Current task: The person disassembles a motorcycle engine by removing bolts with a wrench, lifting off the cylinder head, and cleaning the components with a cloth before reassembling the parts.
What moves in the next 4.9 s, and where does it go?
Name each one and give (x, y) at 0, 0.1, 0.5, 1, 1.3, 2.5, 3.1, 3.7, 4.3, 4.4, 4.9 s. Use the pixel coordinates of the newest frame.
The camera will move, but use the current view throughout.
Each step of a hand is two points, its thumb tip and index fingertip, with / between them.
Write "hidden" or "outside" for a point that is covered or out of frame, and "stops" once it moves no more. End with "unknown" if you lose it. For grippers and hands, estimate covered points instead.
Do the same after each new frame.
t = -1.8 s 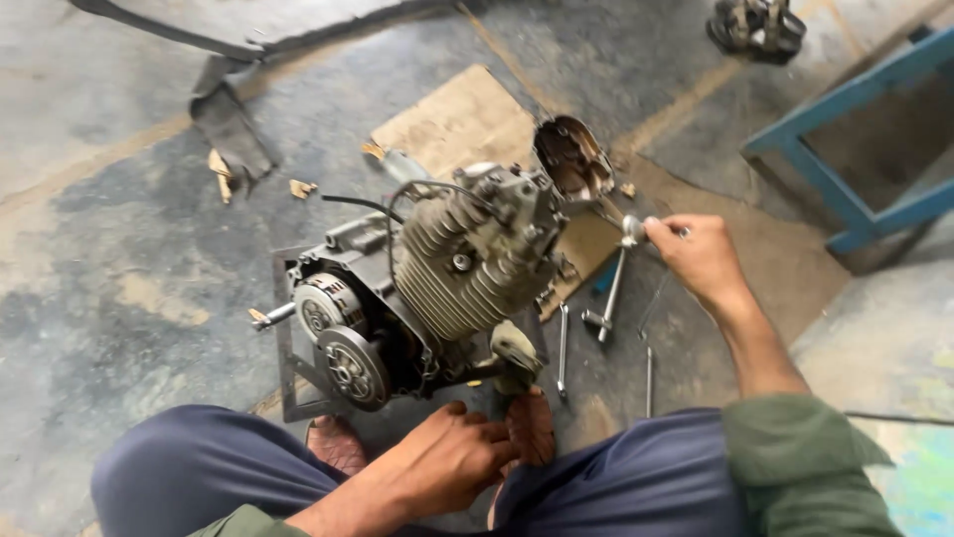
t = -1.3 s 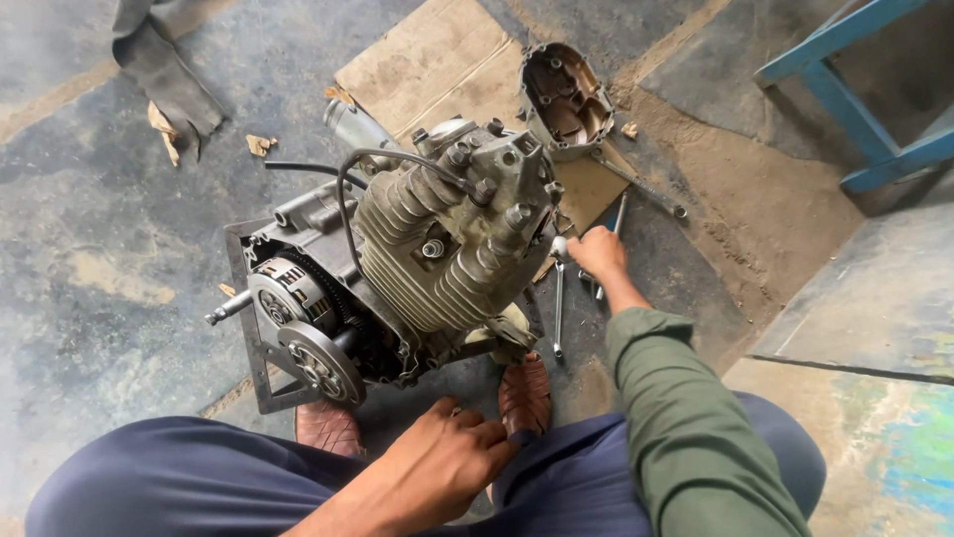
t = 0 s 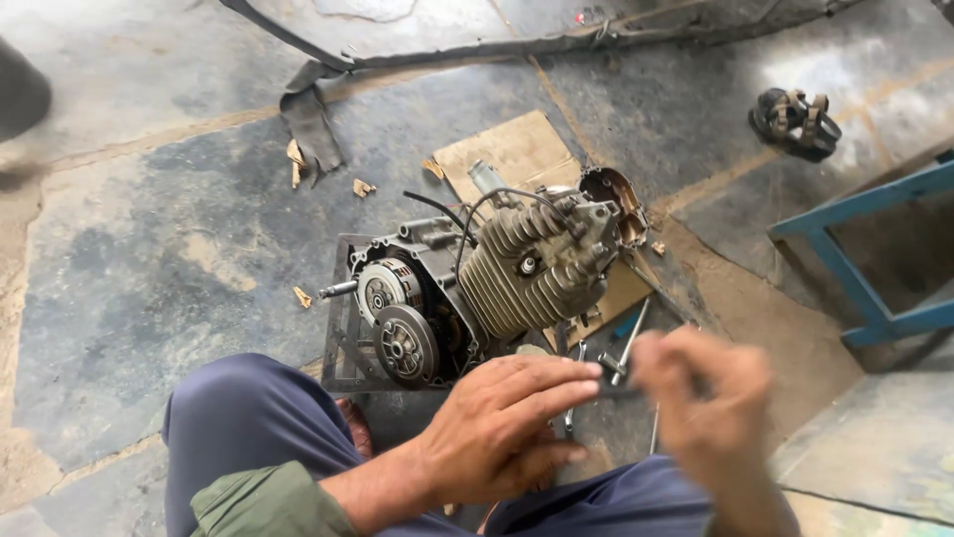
silver offset ring spanner: hidden (583, 381) (491, 170) (592, 367) (689, 318) hidden (660, 185) (641, 184) (618, 204) (614, 200) (574, 223)
round silver tappet cap: (559, 194) (559, 194) (559, 194) (559, 194) (559, 194) (559, 194) (559, 194) (556, 232) (575, 249) (575, 247) (588, 259)
left hand: (585, 455)/(598, 384) (583, 445)/(585, 356) (480, 188)/(498, 156) (608, 360)/(611, 335) (595, 320)/(573, 282) (573, 260)/(536, 182) (572, 265)/(540, 200) (568, 279)/(540, 221) (569, 278)/(532, 229) stops
right hand: (640, 339)/(637, 367) (581, 360)/(578, 373) (589, 349)/(591, 335) (635, 387)/(634, 364) (685, 333)/(669, 332) (625, 374)/(624, 367) (627, 212)/(601, 181) (573, 221)/(596, 209) (593, 221)/(632, 210) (585, 222)/(618, 209) (566, 215)/(578, 234)

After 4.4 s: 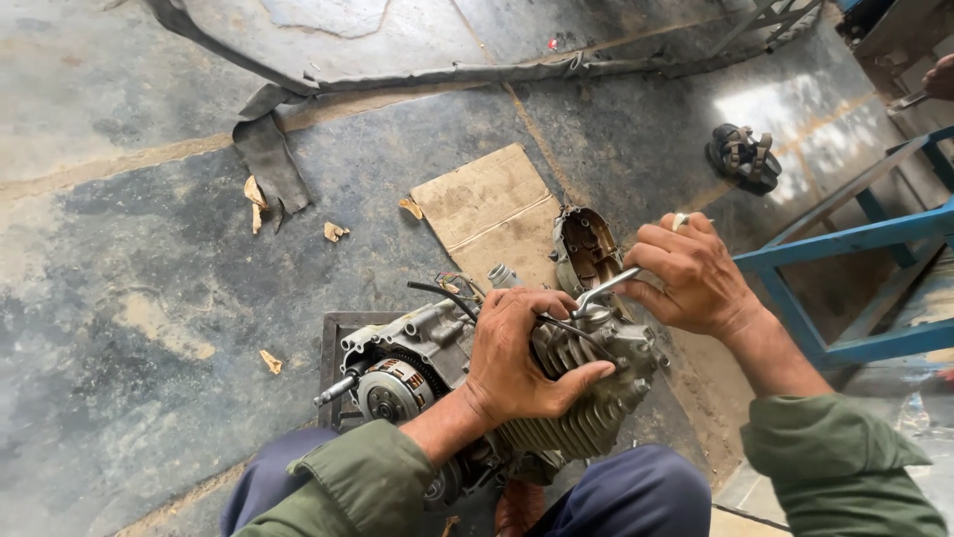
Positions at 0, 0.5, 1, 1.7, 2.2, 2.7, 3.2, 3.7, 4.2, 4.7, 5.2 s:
silver offset ring spanner: (638, 270) (575, 274) (558, 286) (674, 267) (714, 281) (594, 263) (605, 255) (705, 316) (708, 293) (606, 254) (717, 270)
round silver tappet cap: (592, 316) (589, 312) (588, 309) (590, 311) (603, 321) (572, 290) (565, 298) (615, 323) (608, 321) stops
left hand: (604, 370)/(563, 313) (605, 368)/(556, 318) (599, 366)/(556, 305) (604, 362)/(564, 290) (607, 369)/(569, 301) (615, 374)/(578, 303) (610, 375)/(575, 298) (617, 376)/(576, 300) (614, 378)/(574, 309) (614, 374)/(577, 295) (617, 376)/(603, 255)
right hand: (607, 293)/(640, 278) (568, 265)/(578, 284) (533, 269)/(559, 282) (610, 236)/(670, 271) (739, 273)/(809, 253) (615, 248)/(594, 257) (630, 237)/(619, 245) (715, 308)/(698, 303) (722, 279)/(703, 270) (638, 241)/(628, 243) (744, 258)/(726, 252)

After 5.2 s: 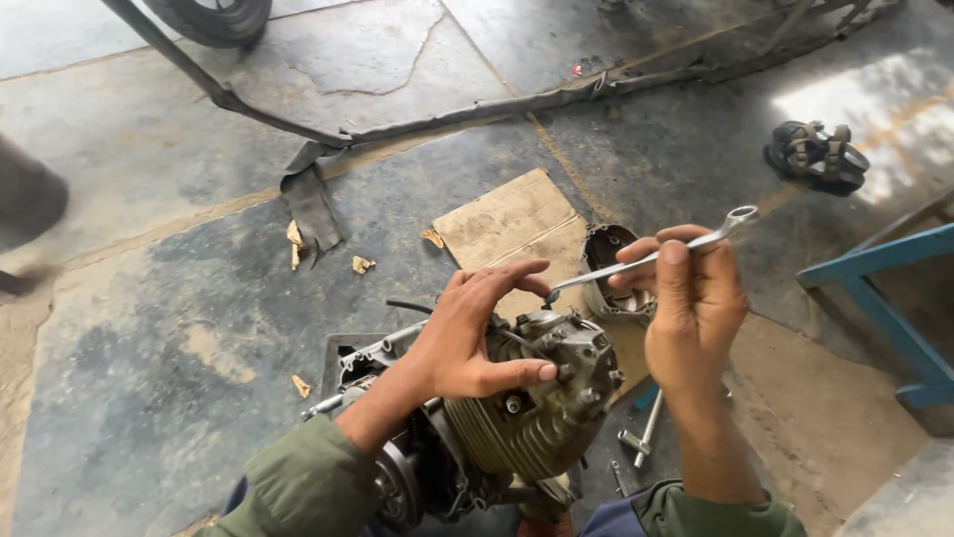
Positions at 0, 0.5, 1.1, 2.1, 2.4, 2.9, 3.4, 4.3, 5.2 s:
silver offset ring spanner: (650, 260) (643, 257) (671, 263) (680, 269) (661, 283) (621, 279) (588, 275) (598, 291) (670, 269)
round silver tappet cap: (543, 321) (543, 321) (564, 330) (597, 326) (594, 338) (599, 323) (596, 321) (597, 317) (574, 344)
left hand: (548, 376)/(542, 258) (542, 385)/(534, 271) (561, 397)/(550, 328) (575, 404)/(575, 334) (583, 413)/(569, 346) (573, 405)/(561, 344) (572, 404)/(565, 337) (572, 407)/(565, 333) (576, 410)/(573, 326)
right hand: (673, 244)/(660, 240) (673, 235)/(657, 227) (713, 232)/(680, 241) (714, 187)/(709, 203) (654, 203)/(649, 227) (568, 276)/(569, 303) (588, 260)/(573, 262) (610, 270)/(595, 285) (641, 262)/(632, 272)

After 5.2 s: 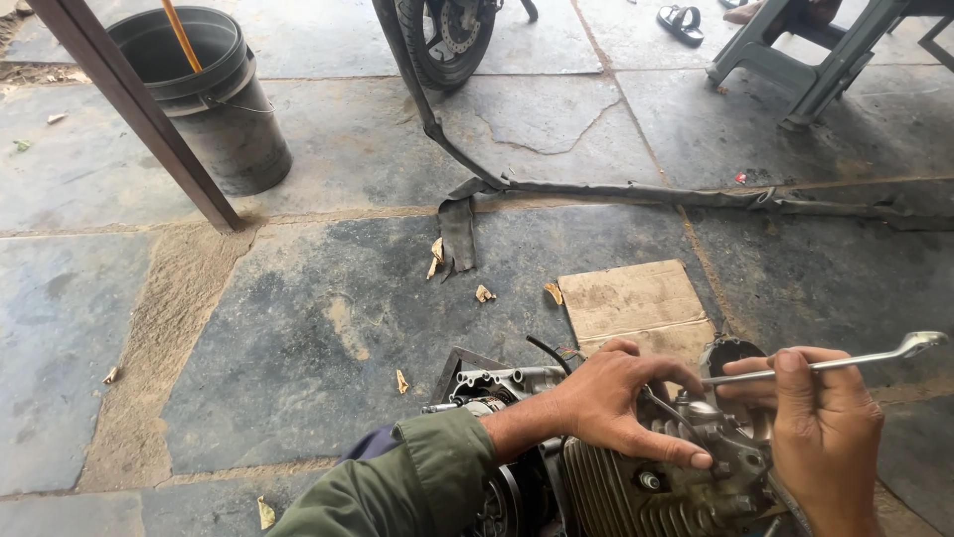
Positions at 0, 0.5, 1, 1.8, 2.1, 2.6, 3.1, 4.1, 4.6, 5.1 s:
silver offset ring spanner: (817, 367) (823, 387) (717, 377) (725, 378) (756, 371) (737, 370) (815, 355) hidden hidden hidden
round silver tappet cap: (698, 407) (696, 408) (688, 401) (688, 403) (694, 405) (689, 401) (696, 403) (691, 408) (659, 377) (650, 362)
left hand: (687, 470)/(692, 395) (685, 470)/(689, 386) (674, 462)/(684, 381) (674, 461)/(685, 372) (677, 465)/(685, 400) (675, 461)/(689, 373) (678, 464)/(688, 381) (675, 392)/(668, 396) (670, 366)/(649, 362) (646, 345)/(638, 343)
right hand: (786, 351)/(771, 360) (807, 361)/(790, 374) (728, 368)/(707, 375) (756, 359)/(741, 363) (779, 356)/(763, 360) (751, 353)/(728, 361) (819, 340)/(780, 350) unknown

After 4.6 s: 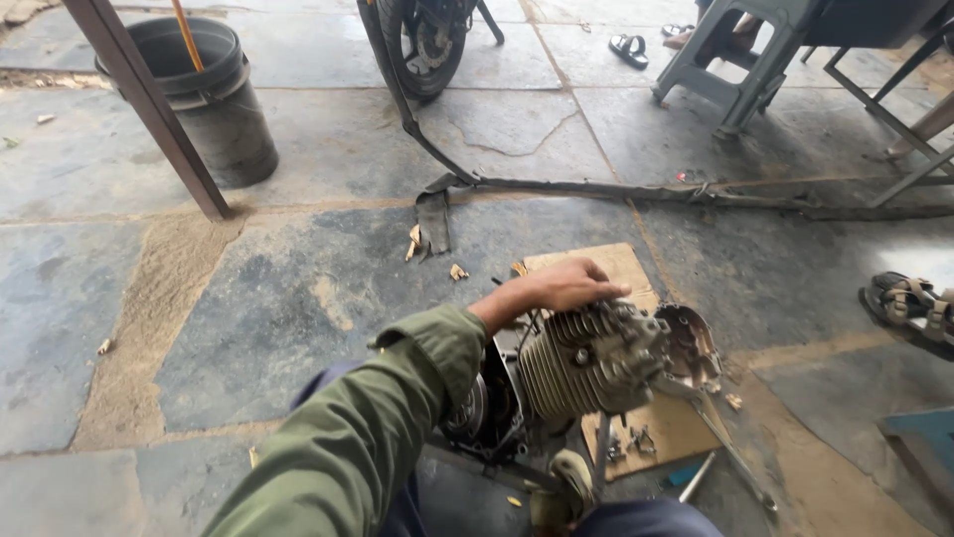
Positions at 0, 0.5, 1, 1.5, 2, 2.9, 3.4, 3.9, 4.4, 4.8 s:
round silver tappet cap: (614, 301) (607, 293) (630, 304) stops
left hand: (622, 287)/(606, 295) (604, 277)/(598, 282) (629, 286)/(614, 297) (626, 298)/(623, 308) (621, 295)/(613, 311) (632, 294)/(613, 309) (635, 294)/(618, 309) (625, 293)/(616, 305) stops

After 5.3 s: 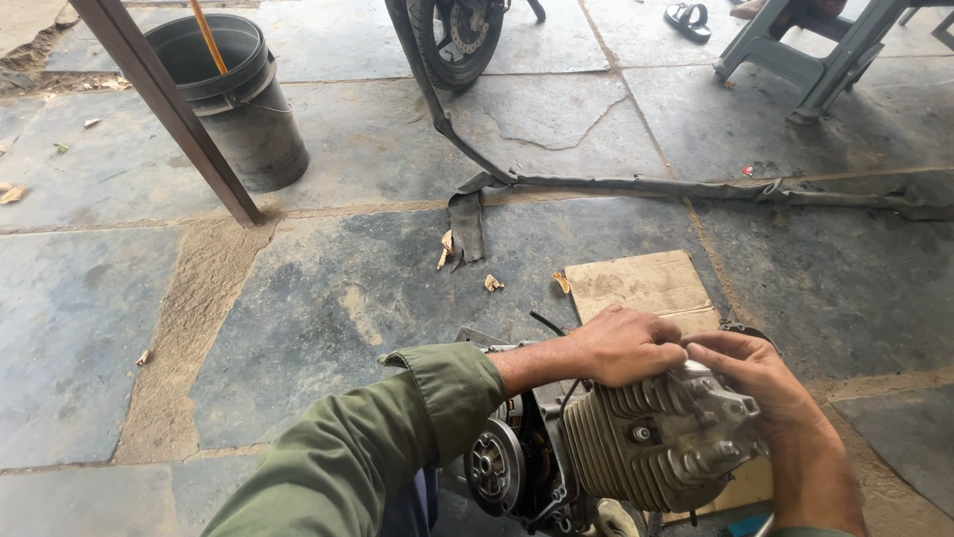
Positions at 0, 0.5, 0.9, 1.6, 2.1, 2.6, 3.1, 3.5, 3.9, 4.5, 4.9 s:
round silver tappet cap: (692, 365) (691, 366) (691, 367) (694, 369) (694, 370) (694, 367) (691, 367) (694, 367) (697, 367) (695, 360) (677, 346)
left hand: (678, 354)/(668, 357) (676, 357)/(668, 358) (684, 351)/(665, 355) (703, 359)/(669, 366) (686, 356)/(669, 362) (686, 357)/(668, 361) (676, 354)/(663, 356) (689, 353)/(666, 350) (692, 357)/(664, 355) (690, 347)/(664, 350) (672, 334)/(647, 347)
right hand: (699, 350)/(687, 342) (697, 351)/(686, 342) (699, 351)/(689, 345) (702, 352)/(690, 341) (699, 352)/(691, 345) (700, 349)/(690, 343) (699, 352)/(690, 347) (701, 354)/(688, 347) (700, 352)/(689, 348) (705, 352)/(690, 344) (690, 355)/(670, 332)

